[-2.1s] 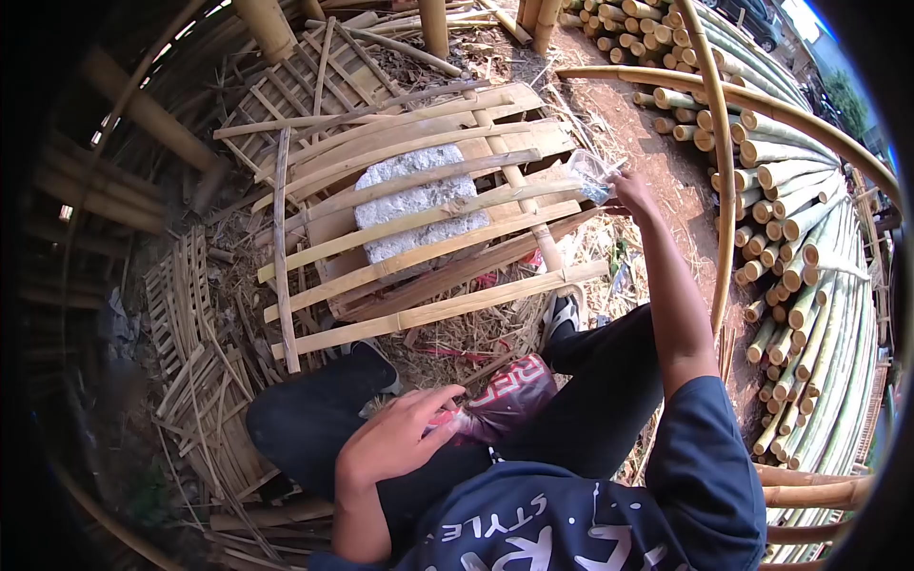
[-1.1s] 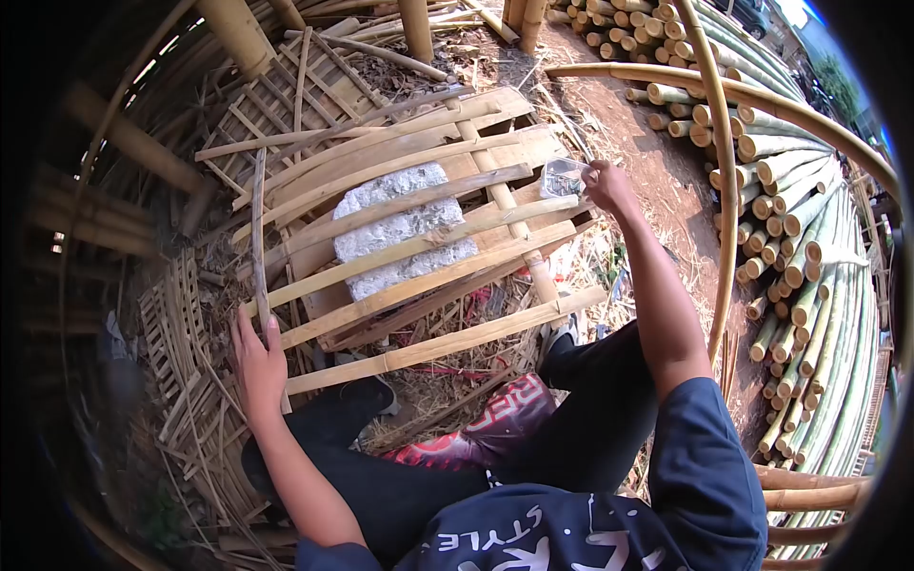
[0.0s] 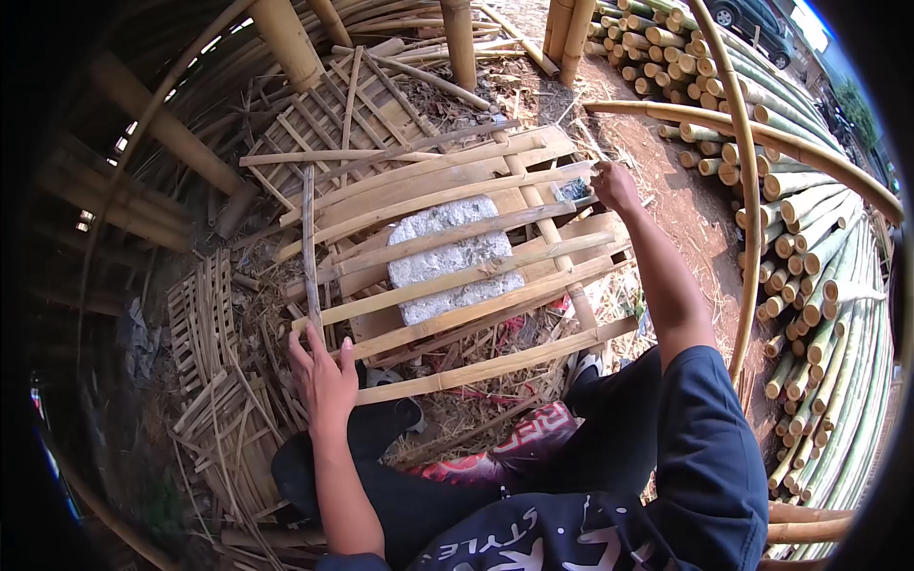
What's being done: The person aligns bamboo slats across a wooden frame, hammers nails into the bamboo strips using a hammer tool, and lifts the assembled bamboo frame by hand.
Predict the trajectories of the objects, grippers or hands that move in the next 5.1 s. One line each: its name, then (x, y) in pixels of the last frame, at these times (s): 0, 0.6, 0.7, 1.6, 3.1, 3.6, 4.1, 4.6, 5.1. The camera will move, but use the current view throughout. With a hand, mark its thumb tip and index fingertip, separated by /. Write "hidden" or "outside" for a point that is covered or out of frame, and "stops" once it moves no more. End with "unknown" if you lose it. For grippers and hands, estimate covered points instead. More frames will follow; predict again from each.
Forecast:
bamboo slat frame: (440, 243) (439, 249) (438, 253) (451, 259) (413, 264) (422, 274) (438, 272) (439, 275) (419, 278)
left hand: (344, 343)/(307, 327) (339, 348)/(302, 333) (339, 348)/(302, 335) (335, 354)/(319, 356) (279, 366)/(279, 375) (290, 369)/(282, 373) (526, 285)/(465, 243) (523, 288)/(473, 245) unknown
right hand: (594, 178)/(595, 168) (616, 195)/(628, 183) (632, 219)/(634, 209) (647, 277)/(654, 257) (593, 340)/(597, 336) (573, 355)/(580, 354) (571, 360)/(581, 359) (644, 385)/(651, 383) (623, 392)/(631, 386)

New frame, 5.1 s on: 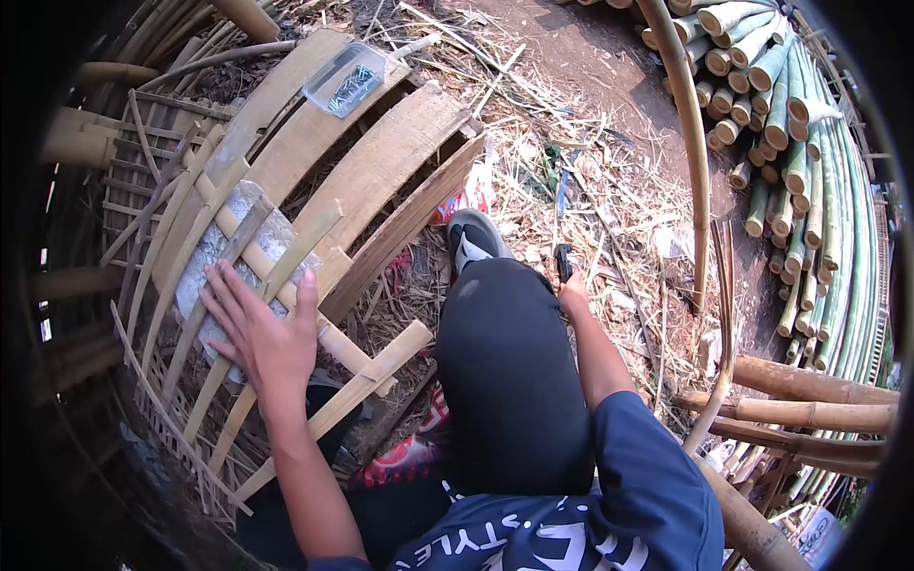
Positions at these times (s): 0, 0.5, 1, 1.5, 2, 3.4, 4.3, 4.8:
bamboo slat frame: (204, 333) (189, 350) (187, 358) (184, 361) (185, 360) (196, 345) stops
black multi-tool claw hammer: (564, 266) (592, 239) (662, 166) (261, 145) (291, 146) (291, 148) (227, 164) (196, 320)
right hand: (567, 288)/(577, 275) (600, 266)/(601, 270) (643, 169)/(645, 181) (267, 192)/(306, 184) (299, 178)/(325, 160) (295, 175)/(327, 165) (249, 182)/(273, 158) (234, 318)/(193, 290)

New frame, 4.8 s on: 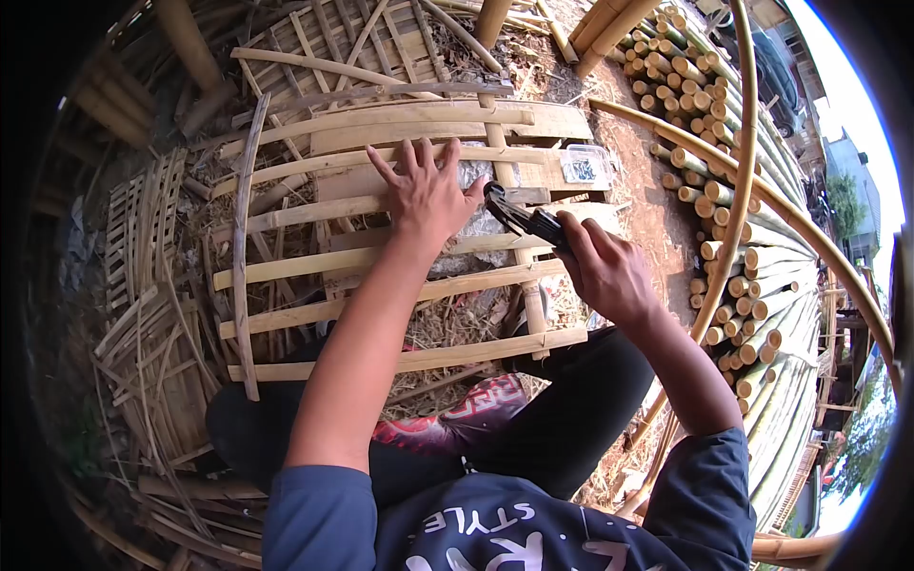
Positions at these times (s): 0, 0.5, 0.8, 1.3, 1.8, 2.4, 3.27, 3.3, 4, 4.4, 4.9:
black multi-tool claw hammer: (537, 224) (547, 216) (547, 199) (550, 214) (586, 145) (566, 174) (653, 128) (648, 137) (558, 201) (573, 187) (557, 204)
right hand: (561, 249)/(561, 213) (571, 246)/(566, 209) (568, 233)/(568, 183) (567, 236)/(565, 211) (592, 164)/(592, 151) (580, 189)/(579, 177) (638, 155)/(628, 145) (642, 154)/(632, 144) (562, 218)/(561, 182) (584, 205)/(587, 168) (566, 217)/(566, 189)

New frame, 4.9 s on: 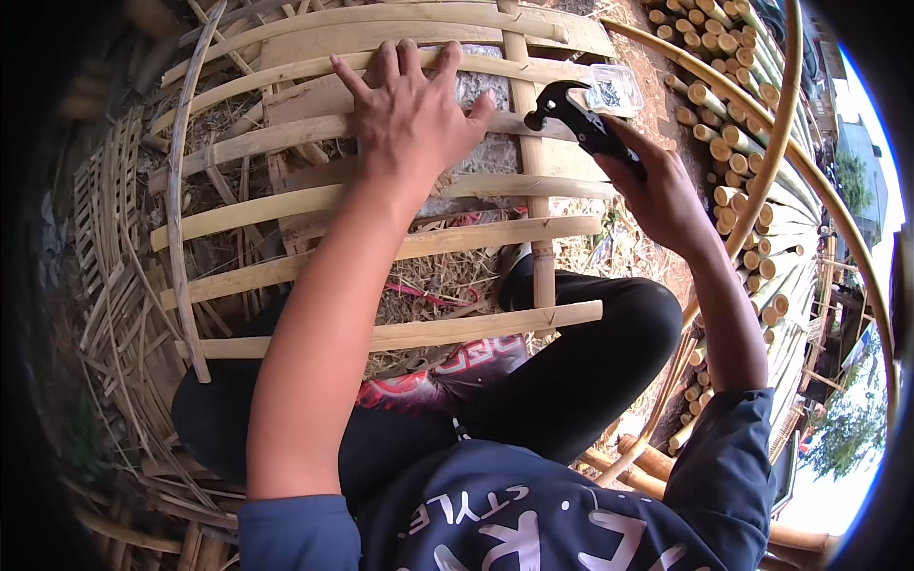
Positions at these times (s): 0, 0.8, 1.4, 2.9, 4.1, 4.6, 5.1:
bamboo slat frame: (351, 140) (352, 142) (357, 139) (364, 139) (371, 137) stops
black multi-tool claw hammer: (588, 130) (596, 141) (630, 127) (611, 137) (637, 124) (698, 117) (711, 152)
right hand: (602, 150)/(601, 111) (605, 169)/(608, 125) (635, 162)/(643, 118) (622, 175)/(627, 140) (635, 162)/(636, 136) (677, 142)/(705, 101) (682, 182)/(715, 136)

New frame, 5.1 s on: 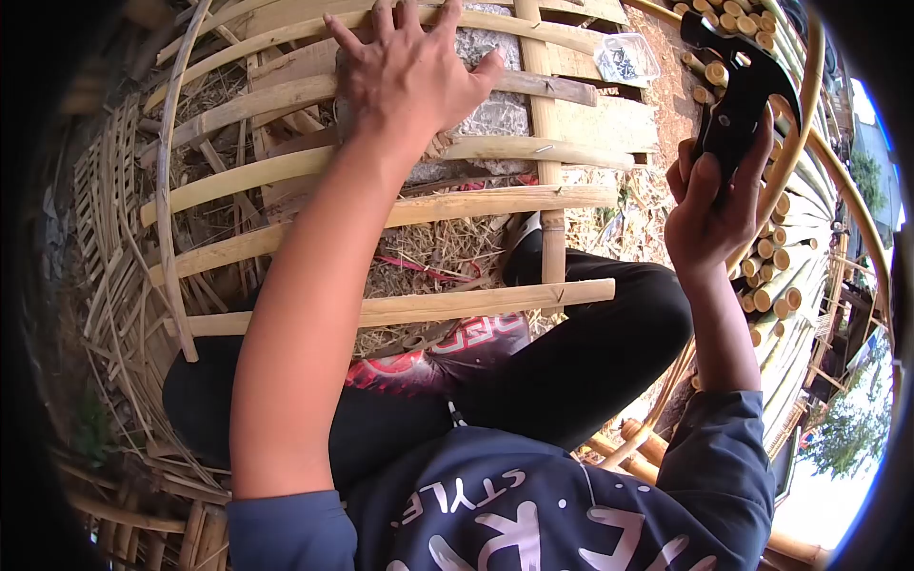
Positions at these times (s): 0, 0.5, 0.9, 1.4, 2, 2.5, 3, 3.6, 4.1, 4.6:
black multi-tool claw hammer: (735, 121) (674, 106) (702, 104) (699, 117) (630, 115) (727, 122) (706, 182) (706, 176) (698, 129) (644, 45)
left hand: (484, 60)/(446, 2) (492, 52)/outside (503, 50)/outside (507, 48)/outside (499, 54)/outside (499, 53)/outside (513, 55)/(484, 2) (511, 51)/outside (508, 51)/(477, 0) (507, 53)/(478, 0)
right hand: (703, 154)/(740, 104) (663, 144)/(694, 87) (663, 139)/(678, 73) (648, 150)/(648, 88) (649, 147)/(644, 84) (732, 132)/(721, 134) (710, 171)/(714, 173) (705, 164)/(704, 163) (702, 134)/(695, 140) (662, 56)/(640, 47)

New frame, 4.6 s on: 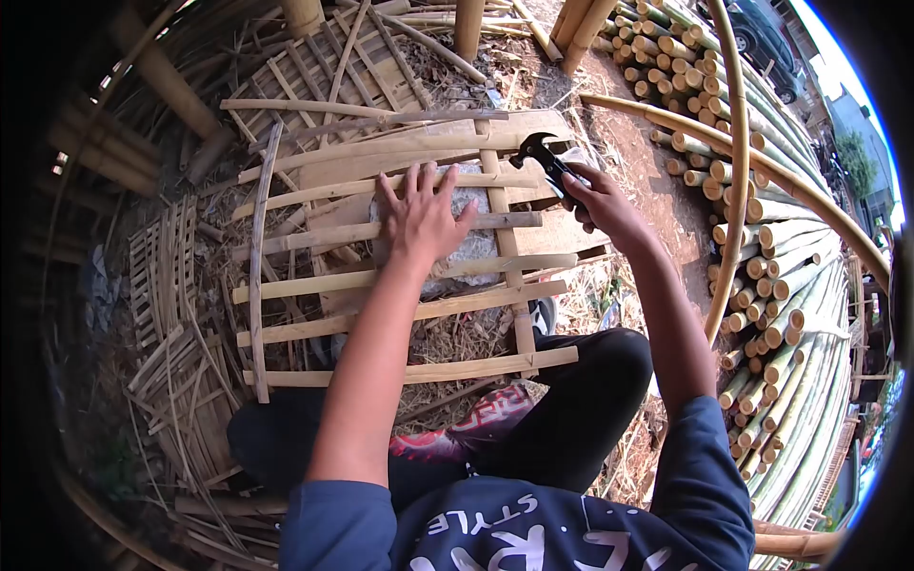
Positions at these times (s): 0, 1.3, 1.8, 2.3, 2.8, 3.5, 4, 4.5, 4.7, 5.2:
black multi-tool claw hammer: (554, 170) (537, 173) (536, 172) (540, 179) (540, 179) (556, 185) (539, 185) (523, 191) (554, 181) (529, 178)
right hand: (563, 176)/(556, 170) (544, 175)/(534, 162) (543, 180)/(534, 163) (543, 189)/(538, 170) (543, 192)/(539, 173) (564, 189)/(555, 190) (542, 193)/(539, 201) (528, 201)/(525, 209) (549, 190)/(547, 198) (532, 195)/(535, 192)

